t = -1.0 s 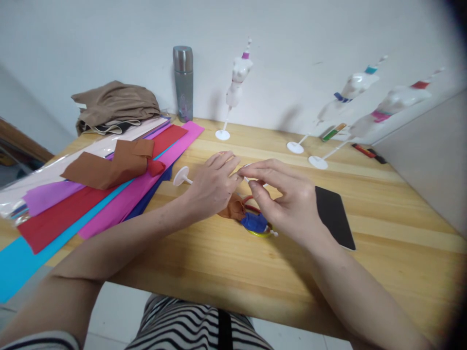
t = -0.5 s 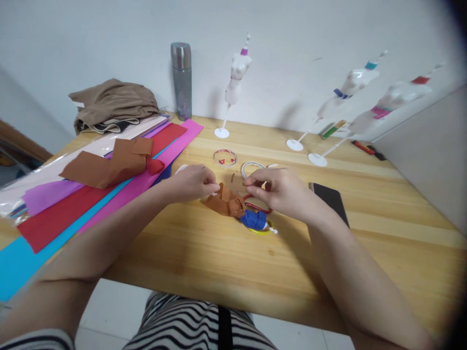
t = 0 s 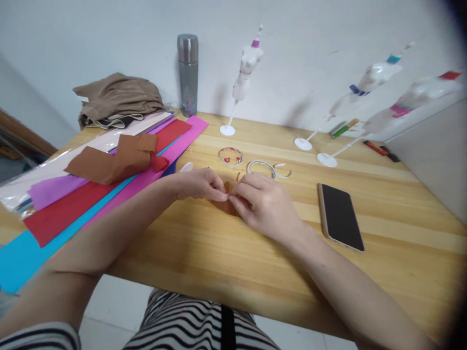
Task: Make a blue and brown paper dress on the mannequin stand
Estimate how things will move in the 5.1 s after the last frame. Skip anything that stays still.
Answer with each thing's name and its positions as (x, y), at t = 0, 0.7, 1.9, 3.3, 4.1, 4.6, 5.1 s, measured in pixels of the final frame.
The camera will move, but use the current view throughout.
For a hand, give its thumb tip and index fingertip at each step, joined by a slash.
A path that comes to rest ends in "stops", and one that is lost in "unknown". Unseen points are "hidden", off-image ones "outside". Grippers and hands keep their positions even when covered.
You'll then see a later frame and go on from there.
mannequin stand with blue and brown paper dress: (226, 205) (239, 203) (243, 201) (237, 204) stops
left hand: (228, 202)/(217, 203) (233, 203)/(218, 198) (239, 202)/(223, 195) (235, 190)/(219, 194) (231, 189)/(218, 193) (239, 198)/(222, 198) (232, 200)/(222, 201)
right hand: (232, 194)/(234, 202) (238, 182)/(247, 188) (240, 177)/(249, 187) (243, 177)/(231, 170) (238, 186)/(247, 188) (245, 196)/(251, 199) (241, 195)/(251, 197)

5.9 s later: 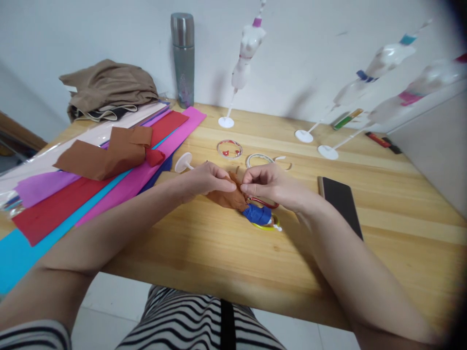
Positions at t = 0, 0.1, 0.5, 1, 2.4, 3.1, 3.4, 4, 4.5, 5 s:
mannequin stand with blue and brown paper dress: (236, 199) (235, 199) (234, 200) (232, 198) (230, 196) (228, 198) (226, 197) stops
left hand: (238, 190)/(225, 194) (238, 190)/(225, 194) (237, 190)/(221, 193) (235, 188)/(216, 191) (236, 188)/(216, 191) (233, 187)/(224, 191) (231, 188)/(222, 191) (227, 185)/(218, 189) (215, 198)/(207, 196) (222, 191)/(211, 187)
right hand: (238, 191)/(249, 192) (237, 192)/(248, 193) (233, 190)/(247, 194) (231, 187)/(247, 194) (240, 166)/(250, 180) (229, 179)/(223, 172) (227, 180)/(224, 175) (229, 182)/(234, 177) (225, 184)/(226, 177) (225, 181)/(231, 178)

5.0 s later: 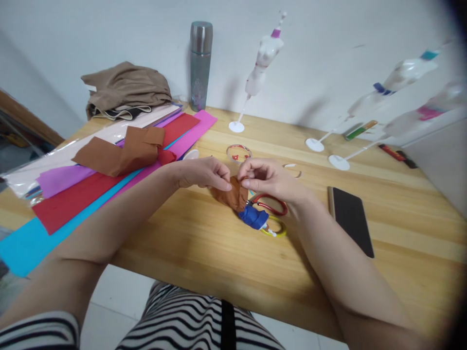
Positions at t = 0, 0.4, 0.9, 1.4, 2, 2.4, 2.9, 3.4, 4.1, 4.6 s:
mannequin stand with blue and brown paper dress: (235, 198) (234, 196) (236, 193) (237, 191) stops
left hand: (234, 194)/(222, 190) (233, 189)/(222, 186) (232, 191)/(216, 187) (237, 185)/(220, 180) (236, 175)/(230, 176) (239, 174)/(229, 176) (240, 173)/(229, 176) (238, 172)/(230, 177) (236, 172)/(229, 177) (240, 173)/(228, 176)
right hand: (237, 184)/(242, 182) (242, 184)/(245, 182) (242, 181)/(249, 180) (239, 178)/(247, 180) (238, 174)/(245, 174) (238, 172)/(242, 175) (236, 174)/(243, 175) (236, 175)/(243, 173) (237, 172)/(240, 171) (236, 167)/(238, 164)

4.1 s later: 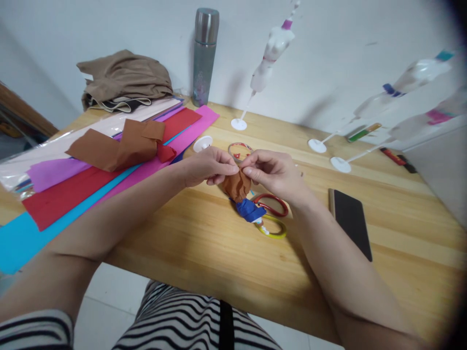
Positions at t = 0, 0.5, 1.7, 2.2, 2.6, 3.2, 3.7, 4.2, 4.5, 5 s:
mannequin stand with blue and brown paper dress: (237, 188) (237, 188) (229, 192) (229, 192) (228, 191) (226, 192) (233, 175) (254, 164) (273, 154) (276, 158)
left hand: (238, 170)/(231, 175) (242, 172)/(230, 175) (212, 200)/(200, 190) (215, 200)/(206, 195) (210, 201)/(210, 198) (210, 168)/(216, 172) (203, 161)/(201, 167) unknown
right hand: (239, 171)/(242, 170) (239, 165)/(241, 163) (240, 216)/(261, 219) (243, 216)/(256, 218) (243, 217)/(256, 220) (241, 213)/(264, 217) (285, 159)/(300, 177) (302, 148)/(306, 121) (311, 144)/(301, 128) (313, 143)/(311, 131)

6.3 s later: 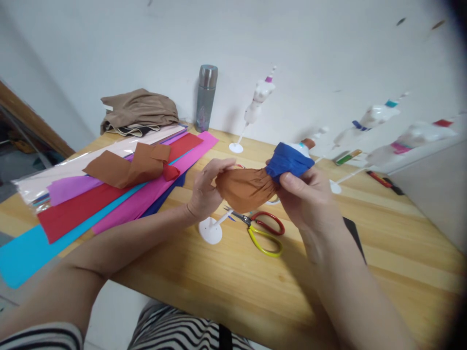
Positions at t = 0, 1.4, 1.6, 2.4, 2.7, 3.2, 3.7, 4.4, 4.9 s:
mannequin stand with blue and brown paper dress: (255, 185) (253, 190) (257, 184) (263, 178) (261, 182) (238, 155) (239, 159) (238, 159) (240, 166)
left hand: (233, 175)/(237, 166) (244, 188)/(252, 176) (236, 181)/(245, 171) (251, 162)/(258, 163) unknown
right hand: (279, 174)/(276, 166) (277, 179)/(274, 169) (281, 173)/(281, 166) (278, 158)/(276, 159) (272, 156)/(264, 156) (254, 182)/(251, 155) (253, 173)/(250, 176) (259, 173)/(259, 160) (253, 180)/(246, 178)

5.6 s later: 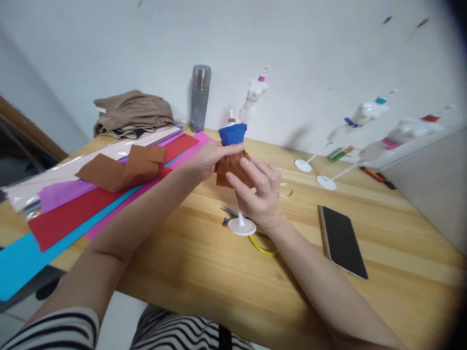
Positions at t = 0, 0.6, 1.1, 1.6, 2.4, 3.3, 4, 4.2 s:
mannequin stand with blue and brown paper dress: (233, 164) (234, 166) (231, 161) (232, 162) (233, 163) (245, 149) (246, 155) (244, 158)
left hand: (247, 145)/(244, 153) (247, 146)/(244, 154) (240, 140)/(238, 139) (239, 141)/(239, 141) (240, 142)/(242, 149) (258, 127)/(251, 126) (259, 135)/(253, 130) (260, 140)/(254, 133)
right hand: (236, 184)/(225, 179) (232, 191)/(229, 193) (250, 181)/(260, 164) (252, 175)/(251, 158) (251, 178)/(246, 170) (288, 150)/(272, 168) (279, 153)/(276, 169) (269, 158)/(272, 169)

